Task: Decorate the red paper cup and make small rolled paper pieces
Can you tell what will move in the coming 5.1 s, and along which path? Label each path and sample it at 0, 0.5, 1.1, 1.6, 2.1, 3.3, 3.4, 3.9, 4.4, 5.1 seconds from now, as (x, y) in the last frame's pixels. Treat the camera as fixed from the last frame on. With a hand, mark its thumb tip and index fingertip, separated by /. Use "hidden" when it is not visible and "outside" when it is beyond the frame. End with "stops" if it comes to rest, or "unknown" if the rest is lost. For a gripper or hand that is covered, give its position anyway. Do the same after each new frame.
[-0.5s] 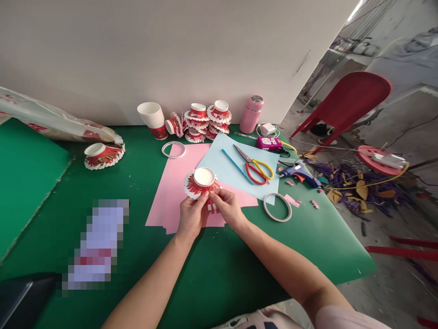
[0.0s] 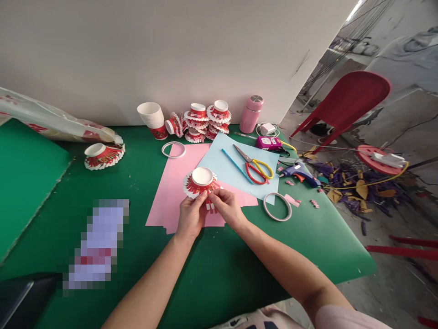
right hand: (208, 192)/(210, 201) (208, 194)/(209, 199) (208, 196)/(209, 202) (210, 193)/(211, 197) (212, 193)/(213, 198) (226, 195)/(225, 189) (226, 194)/(224, 189) (220, 201)/(218, 198) (207, 207)/(204, 203) (211, 203)/(209, 202)

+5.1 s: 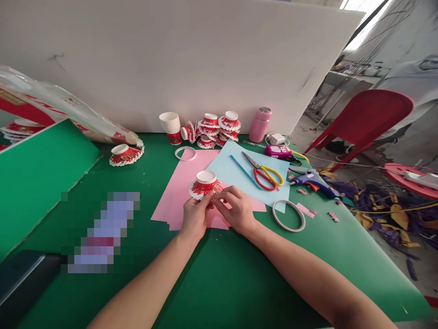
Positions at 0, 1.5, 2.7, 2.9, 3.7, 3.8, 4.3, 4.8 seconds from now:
red and white paper cup with woven fringe: (206, 186) (212, 185) (215, 185) (215, 185) (214, 186) (213, 185) (201, 180) (199, 180)
left hand: (214, 191)/(211, 192) (220, 195)/(221, 190) (225, 200)/(226, 194) (225, 200)/(226, 197) (222, 198)/(221, 190) (221, 196)/(219, 190) (207, 186)/(205, 180) (206, 187)/(203, 183)
right hand: (215, 199)/(214, 199) (221, 192)/(222, 200) (223, 191)/(226, 200) (223, 191)/(227, 200) (222, 194)/(225, 202) (223, 193)/(224, 200) (230, 190)/(227, 188) (221, 198)/(215, 190)

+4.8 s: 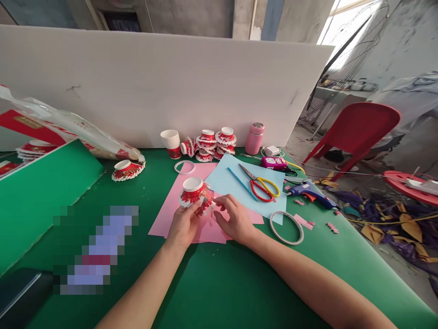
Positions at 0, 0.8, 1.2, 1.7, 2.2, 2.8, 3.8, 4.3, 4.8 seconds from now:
red and white paper cup with woven fringe: (195, 193) (204, 196) (205, 198) (204, 196) (202, 193) (206, 195) (207, 199) (206, 200) (202, 200)
left hand: (202, 199)/(199, 196) (211, 205)/(210, 199) (213, 207)/(211, 198) (210, 204)/(208, 199) (210, 206)/(208, 199) (214, 208)/(214, 203) (215, 209)/(214, 203) (215, 209)/(213, 202) (212, 208)/(209, 201)
right hand: (217, 210)/(211, 202) (221, 208)/(216, 209) (221, 209)/(215, 210) (216, 217)/(208, 216) (213, 220)/(209, 212) (215, 206)/(217, 212) (216, 211)/(216, 216) stops

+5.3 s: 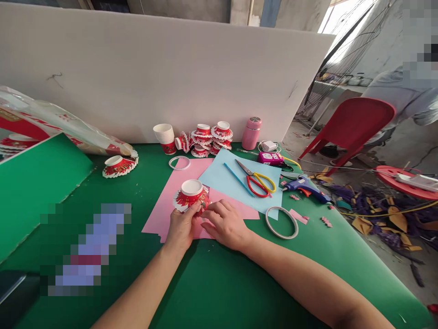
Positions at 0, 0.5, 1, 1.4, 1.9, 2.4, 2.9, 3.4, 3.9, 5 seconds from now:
red and white paper cup with woven fringe: (192, 196) (194, 197) (199, 197) (201, 198) (203, 198) (198, 195) (198, 196) (199, 196) (200, 196) (208, 193)
left hand: (203, 201)/(199, 197) (206, 202)/(201, 197) (210, 206)/(206, 200) (212, 207)/(209, 197) (212, 207)/(212, 199) (209, 202)/(206, 197) (208, 204)/(206, 197) (209, 205)/(207, 200) (210, 206)/(207, 200) (215, 208)/(214, 203)
right hand: (202, 222)/(201, 217) (207, 214)/(206, 214) (212, 205)/(213, 209) (209, 204)/(214, 210) (212, 203)/(214, 210) (212, 208)/(211, 209) (211, 212)/(210, 209) (210, 207)/(213, 212) (209, 205)/(215, 210) (214, 203)/(217, 209)

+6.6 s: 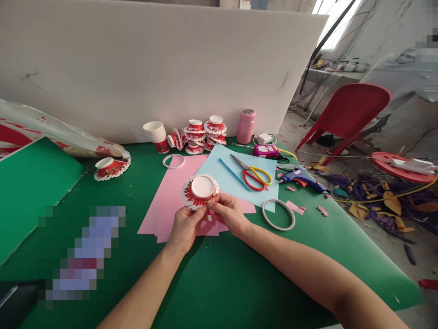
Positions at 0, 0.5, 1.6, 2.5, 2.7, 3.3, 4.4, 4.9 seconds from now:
red and white paper cup with woven fringe: (201, 191) (200, 192) (188, 190) (195, 195) (195, 196) (192, 192) (195, 190) (198, 190)
left hand: (208, 206)/(207, 202) (208, 206)/(207, 200) (195, 196)/(194, 189) (206, 204)/(204, 194) (206, 204)/(204, 194) (198, 201)/(197, 195) (205, 204)/(205, 197) (207, 206)/(207, 203)
right hand: (207, 203)/(212, 207) (208, 201)/(211, 208) (210, 209)/(207, 201) (214, 196)/(214, 200) (212, 200)/(210, 203) (206, 212)/(201, 211) (208, 200)/(212, 204) (207, 201)/(207, 207)

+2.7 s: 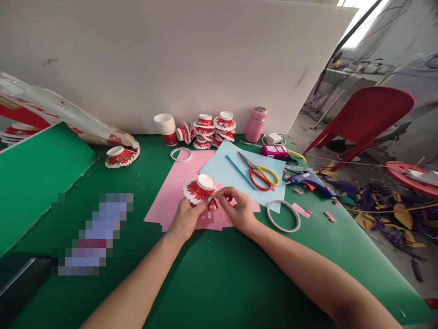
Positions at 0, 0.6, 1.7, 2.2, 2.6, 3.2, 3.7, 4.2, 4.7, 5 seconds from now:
red and white paper cup with woven fringe: (202, 189) (199, 185) (202, 183) (205, 184) (211, 180) (216, 174) (212, 177) (215, 176) (223, 173) (222, 173)
left hand: (212, 199)/(211, 189) (205, 195)/(203, 189) (212, 198)/(211, 192) (213, 201)/(213, 197) (215, 200)/(216, 199) (217, 212)/(209, 227) (218, 217)/(214, 230) (218, 214)/(212, 228) (210, 204)/(207, 217) (212, 202)/(212, 200)
right hand: (219, 195)/(217, 198) (212, 206)/(207, 205) (214, 195)/(218, 199) (214, 196)/(213, 202) (217, 190)/(216, 197) (220, 184)/(220, 190) (216, 187)/(217, 192) (221, 188)/(221, 192) (228, 183)/(227, 190) (227, 184)/(226, 188)

